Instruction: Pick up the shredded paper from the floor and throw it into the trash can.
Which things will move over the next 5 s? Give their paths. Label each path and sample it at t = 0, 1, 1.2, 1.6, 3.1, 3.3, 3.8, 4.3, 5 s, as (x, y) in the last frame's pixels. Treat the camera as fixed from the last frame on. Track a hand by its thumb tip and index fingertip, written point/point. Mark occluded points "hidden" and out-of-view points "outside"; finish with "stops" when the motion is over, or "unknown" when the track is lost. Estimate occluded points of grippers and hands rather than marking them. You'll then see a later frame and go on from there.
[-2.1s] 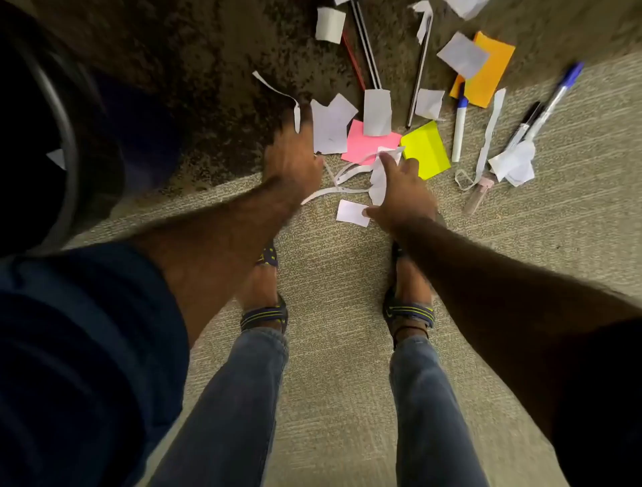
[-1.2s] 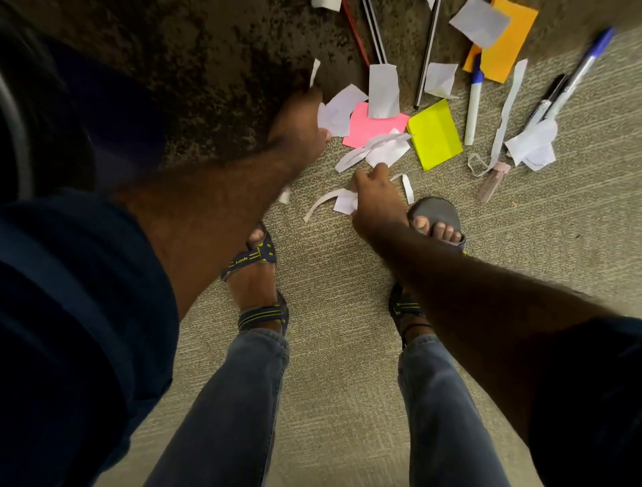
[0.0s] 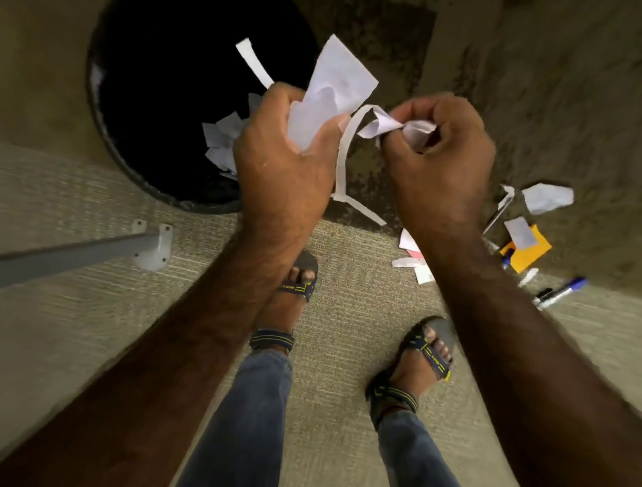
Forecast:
bunch of white paper scrap and strips: (427, 232) (427, 232) (427, 232) (427, 232) (427, 232) (426, 241) (416, 260) (413, 265) (412, 260)
left hand: (344, 107)/(311, 112) (211, 134)/(196, 84) (204, 122)/(191, 83) (148, 203)/(129, 187) (408, 270)/(416, 239) (409, 274)/(428, 233) (406, 269)/(415, 238) (401, 266)/(405, 253) (400, 261)/(403, 254)
right hand: (398, 129)/(397, 122) (247, 153)/(256, 85) (272, 152)/(273, 96) (281, 184)/(283, 154) (426, 277)/(440, 253) (427, 281)/(442, 251) (433, 287)/(436, 267) (427, 287)/(435, 271) (424, 286)/(437, 263)

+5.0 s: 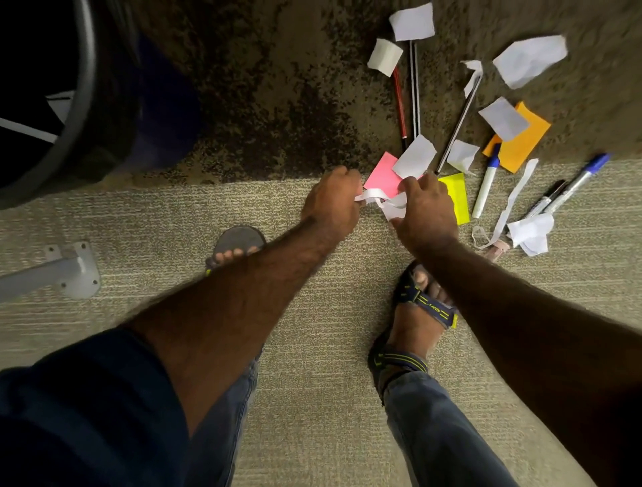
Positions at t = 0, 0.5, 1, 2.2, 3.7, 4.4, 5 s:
bunch of white paper scrap and strips: (367, 196) (361, 188) (372, 151) outside hidden hidden hidden
white torn paper scrap: (394, 208) (392, 210) (386, 199) outside hidden hidden hidden
left hand: (355, 202)/(356, 192) (357, 195)/(351, 187) (365, 155)/(358, 153) outside outside (435, 148)/(424, 116) (426, 160)/(415, 122)
right hand: (395, 225)/(405, 192) (391, 222)/(404, 190) (383, 206)/(391, 196) outside (358, 10)/outside (465, 154)/(483, 93) (451, 174)/(468, 105)

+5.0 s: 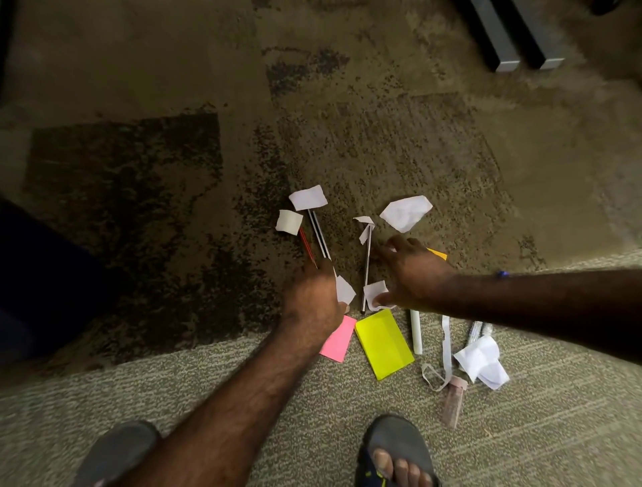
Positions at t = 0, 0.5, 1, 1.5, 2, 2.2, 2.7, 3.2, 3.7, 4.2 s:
white rectangular paper piece: (343, 291) (343, 281) (338, 262) (271, 184) outside outside outside hidden hidden hidden
white square paper scraps: (377, 294) (378, 281) (375, 252) (303, 193) (45, 81) outside outside hidden hidden hidden
left hand: (346, 300)/(326, 268) (339, 291)/(332, 271) (335, 271)/(330, 258) (269, 198)/(263, 194) outside outside outside outside (195, 160)/(203, 143) (296, 224)/(274, 209)
right hand: (374, 310)/(368, 248) (384, 287)/(372, 272) (381, 253)/(365, 245) (305, 188)/(285, 169) (58, 71)/(3, 17) outside outside outside (262, 127)/(257, 105) (322, 192)/(310, 168)

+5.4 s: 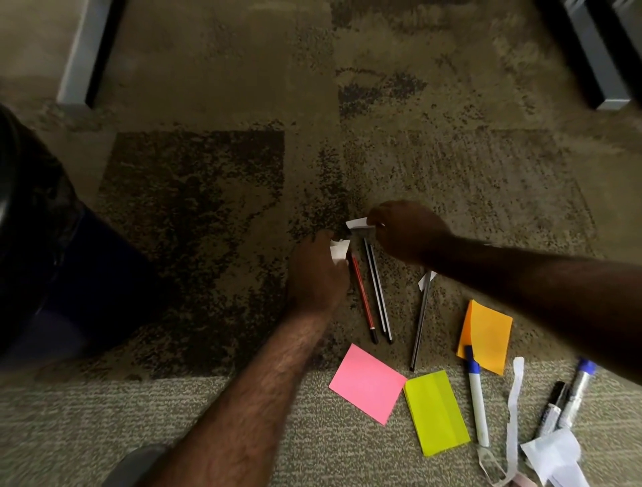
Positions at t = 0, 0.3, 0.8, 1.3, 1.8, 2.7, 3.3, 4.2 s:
small off-white paper piece: (339, 250) (319, 228) (228, 173) outside outside hidden hidden hidden
small white rectangular paper piece: (360, 224) (347, 197) (232, 116) outside outside hidden hidden hidden
left hand: (344, 261)/(333, 239) (327, 236)/(310, 213) (235, 183)/(204, 144) outside outside (209, 176)/(155, 113) (397, 257)/(385, 224) (423, 269)/(420, 252)
right hand: (377, 226)/(369, 224) (364, 194)/(361, 197) (275, 115)/(267, 106) (71, 75)/(72, 69) outside (237, 143)/(233, 130) (431, 209)/(422, 199) (467, 275)/(455, 242)

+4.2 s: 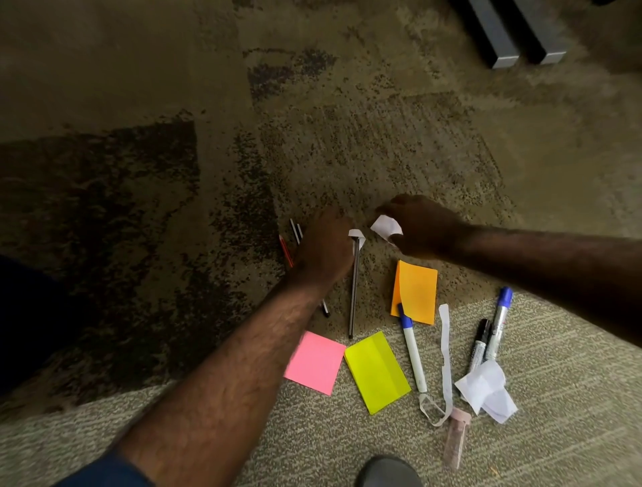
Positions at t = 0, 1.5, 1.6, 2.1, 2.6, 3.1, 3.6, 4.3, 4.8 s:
short twisted paper strip: (357, 237) (323, 195) (309, 185) (161, 125) outside outside hidden hidden hidden
large white torn paper piece: (386, 227) (392, 201) (382, 192) (253, 141) outside outside hidden hidden hidden
left hand: (349, 239)/(346, 223) (311, 192)/(311, 190) (299, 183)/(298, 181) (151, 129)/(164, 130) outside outside outside (174, 137)/(172, 113) (421, 288)/(421, 267)
right hand: (390, 238)/(376, 207) (387, 204)/(390, 189) (376, 193)/(380, 178) (242, 144)/(248, 126) outside outside outside (252, 218)/(245, 187) (435, 311)/(431, 283)

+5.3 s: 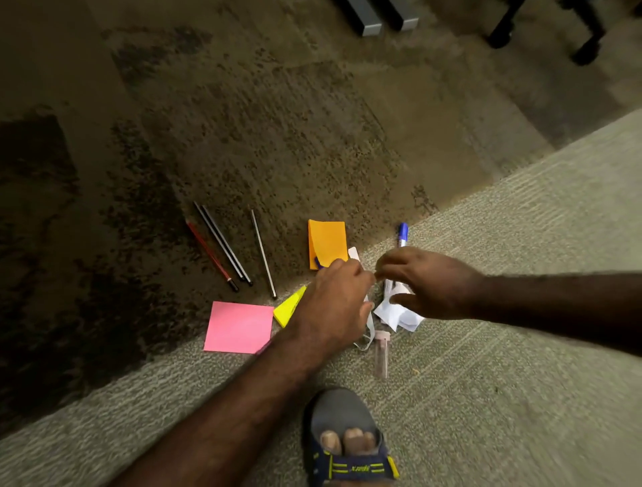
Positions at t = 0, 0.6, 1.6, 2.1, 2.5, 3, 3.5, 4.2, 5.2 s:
long white paper strip: (367, 311) (361, 279) (354, 275) (305, 210) (225, 184) outside hidden hidden hidden
creased white paper piece: (392, 310) (395, 312) (374, 270) (344, 214) (281, 173) (2, 91) outside outside hidden
small folded white paper piece: (410, 320) (410, 320) (361, 289) (344, 257) stops
left hand: (375, 300)/(374, 278) (356, 324)/(375, 288) (341, 262)/(351, 257) (287, 203)/(280, 205) (185, 182)/(191, 178) outside unknown
right hand: (393, 302)/(377, 278) (413, 320)/(387, 296) (373, 269)/(367, 261) (338, 219)/(336, 213) (276, 179)/(273, 170) outside outside unknown

